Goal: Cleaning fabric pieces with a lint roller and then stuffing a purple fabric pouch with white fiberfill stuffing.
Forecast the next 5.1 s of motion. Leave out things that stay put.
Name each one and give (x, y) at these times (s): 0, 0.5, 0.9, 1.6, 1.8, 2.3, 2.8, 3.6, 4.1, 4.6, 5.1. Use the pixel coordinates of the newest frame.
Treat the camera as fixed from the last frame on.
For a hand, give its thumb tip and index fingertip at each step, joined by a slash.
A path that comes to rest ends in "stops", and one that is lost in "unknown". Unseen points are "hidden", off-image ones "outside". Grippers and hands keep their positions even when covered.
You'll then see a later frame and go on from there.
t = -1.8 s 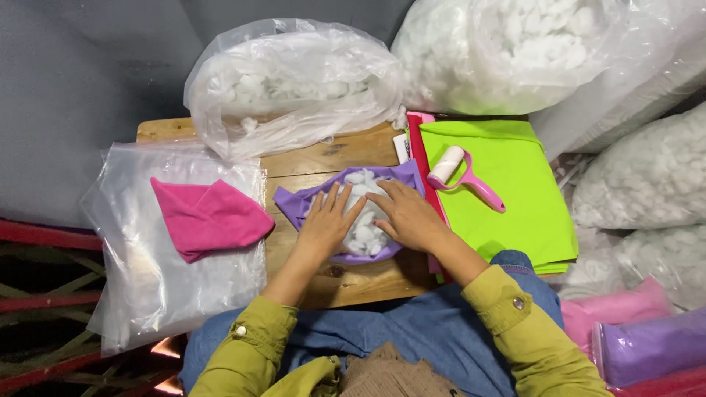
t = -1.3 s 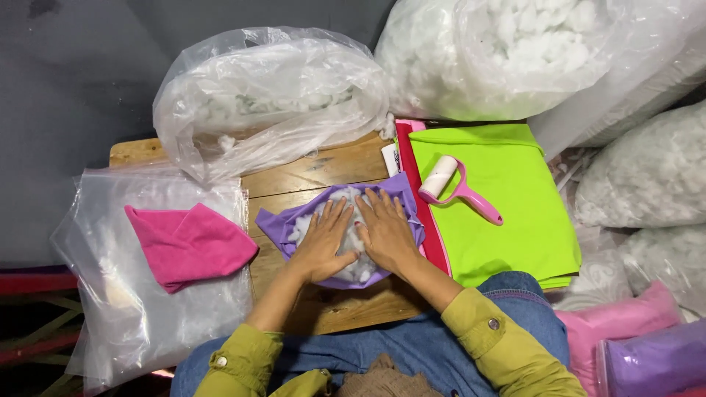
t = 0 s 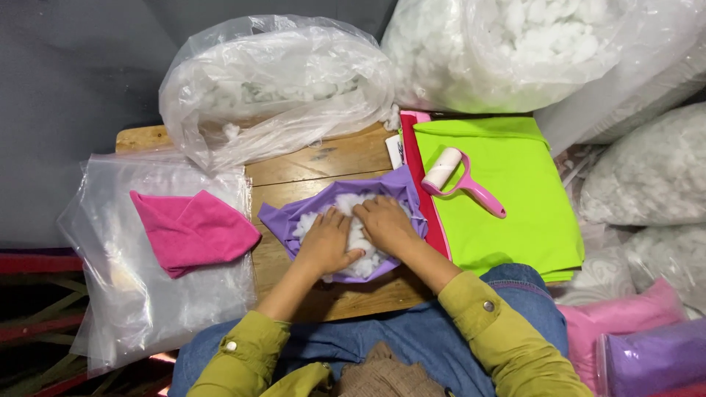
purple fabric pouch: (346, 229) (346, 229) (346, 229) (359, 197) (354, 195) (355, 213) (344, 218) stops
left hand: (361, 254)/(347, 217) (344, 249)/(354, 215) (334, 268)/(341, 213) (285, 193)/(287, 199) (263, 188)/(266, 199) (296, 209)/(289, 204) (342, 218)/(338, 217) (337, 218)/(336, 218) (335, 240)/(334, 202) (362, 244)/(344, 196) (371, 237)/(351, 201)
right hand: (366, 226)/(356, 209) (382, 246)/(369, 212) (363, 249)/(353, 218) (441, 176)/(435, 186) (448, 178)/(444, 189) (424, 200)/(433, 208) (374, 225)/(378, 227) (371, 227)/(374, 221) (357, 232)/(356, 201) (359, 215)/(351, 196) (382, 198)/(383, 191)

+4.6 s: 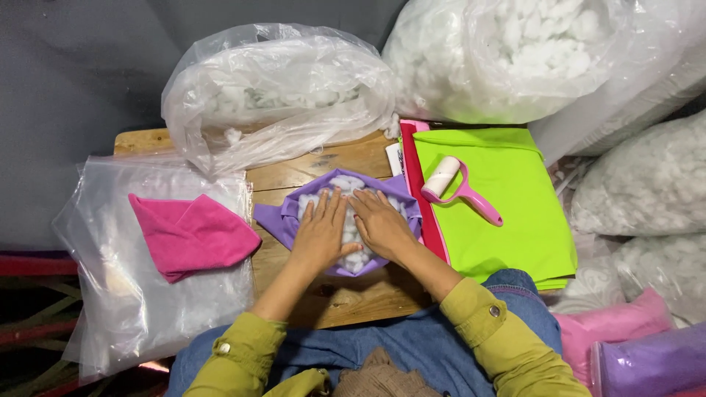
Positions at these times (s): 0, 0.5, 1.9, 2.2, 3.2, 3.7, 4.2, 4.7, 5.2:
purple fabric pouch: (343, 222) (341, 223) (358, 209) (362, 209) (359, 230) (356, 234) (367, 205) (360, 209) (359, 216)
left hand: (360, 247)/(343, 198) (370, 239)/(349, 204) (315, 224)/(313, 238) (310, 203)/(309, 223) (315, 203)/(299, 191) (296, 210)/(309, 190) (284, 226)/(294, 176) (269, 224)/(286, 181) (274, 205)/(283, 170)
right hand: (358, 218)/(350, 198) (381, 201)/(382, 194) (401, 191)/(404, 189) (412, 192)/(415, 192) (381, 202)/(391, 199) (422, 250)/(420, 248) (461, 176)/(443, 175) (459, 186)/(440, 187) (450, 213)/(437, 213)

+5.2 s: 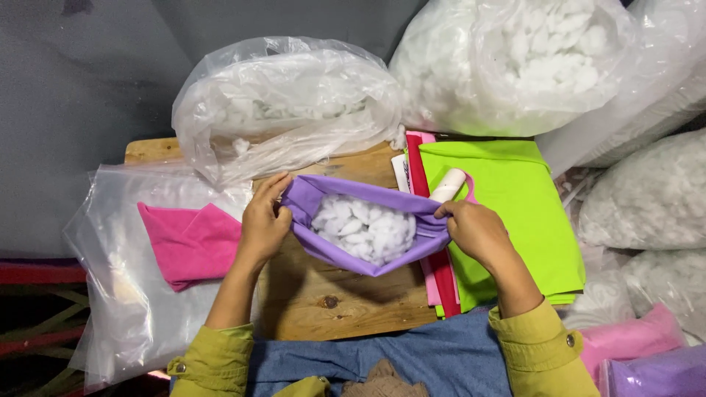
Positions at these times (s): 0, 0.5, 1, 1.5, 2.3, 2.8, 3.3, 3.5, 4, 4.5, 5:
purple fabric pouch: (365, 224) (361, 224) (365, 228) (359, 222) (342, 242) stops
handful of white fiberfill: hidden hidden hidden hidden hidden hidden (529, 59) (558, 33) (594, 24) (622, 23) (431, 214)
left hand: (282, 212)/(292, 178) (361, 255)/(347, 286) (308, 244)/(304, 257) (289, 241)/(286, 220) (311, 229)/(312, 206) (522, 61)/(528, 54) (486, 90)/(482, 75) (516, 72)/(510, 76) (516, 92)/(540, 70) (550, 33)/(561, 29) (374, 217)/(373, 212)
right hand: (455, 222)/(442, 222) (386, 199)/(386, 191) (416, 207)/(420, 210) (422, 191)/(427, 190) (410, 216)/(402, 192) (537, 97)/(533, 79) (505, 107)/(502, 91) (534, 92)/(533, 85) (550, 109)/(578, 46) (610, 61)/(618, 45) (435, 215)/(430, 199)

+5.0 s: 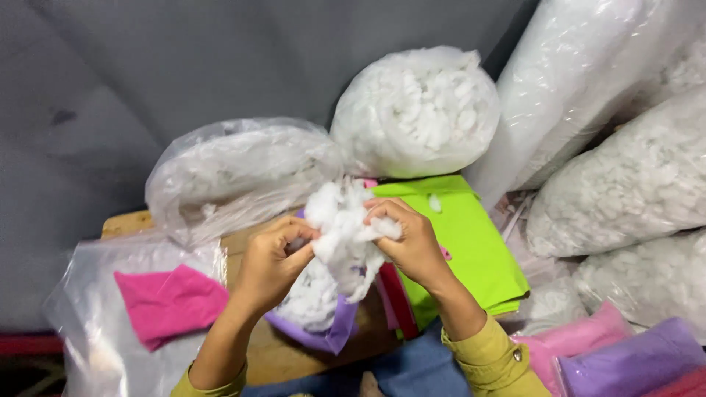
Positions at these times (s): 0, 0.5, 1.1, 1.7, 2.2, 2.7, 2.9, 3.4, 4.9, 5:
handful of white fiberfill: (346, 232) (313, 274) (315, 271) (314, 282) (316, 250) (316, 250) (316, 250) (297, 278) (298, 286) (299, 284)
small white fiberfill tuft: (435, 203) (435, 203) (435, 203) (435, 203) (435, 203) (413, 213) (403, 217) hidden hidden hidden
left hand: (320, 246)/(319, 241) (311, 295)/(303, 258) (313, 292)/(310, 274) (318, 300)/(329, 268) (416, 249)/(420, 223) (428, 218)/(430, 215) (392, 226)/(398, 206) (307, 304)/(297, 263) (287, 318)/(310, 283) (293, 305)/(303, 289)
right hand: (374, 239)/(366, 225) (334, 295)/(320, 273) (340, 290)/(327, 253) (339, 292)/(329, 276) (447, 219)/(445, 206) (442, 219)/(438, 219) (412, 230)/(410, 222) (314, 274)/(299, 259) (341, 315)/(325, 307) (335, 317)/(324, 305)

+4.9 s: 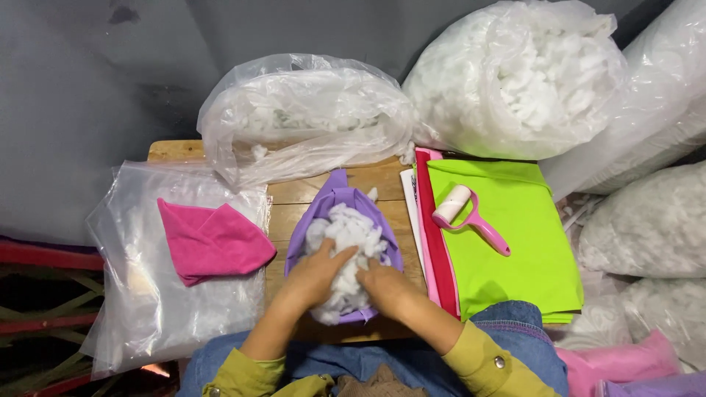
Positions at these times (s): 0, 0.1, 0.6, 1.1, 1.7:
left hand: (324, 284)/(352, 254) (331, 272)/(342, 258) (321, 266)/(337, 236) (331, 261)/(345, 225) (345, 251)/(334, 236)
right hand: (376, 291)/(361, 279) (370, 291)/(360, 277) (377, 270)/(368, 265) (368, 258)/(367, 261) (364, 254)/(359, 237)

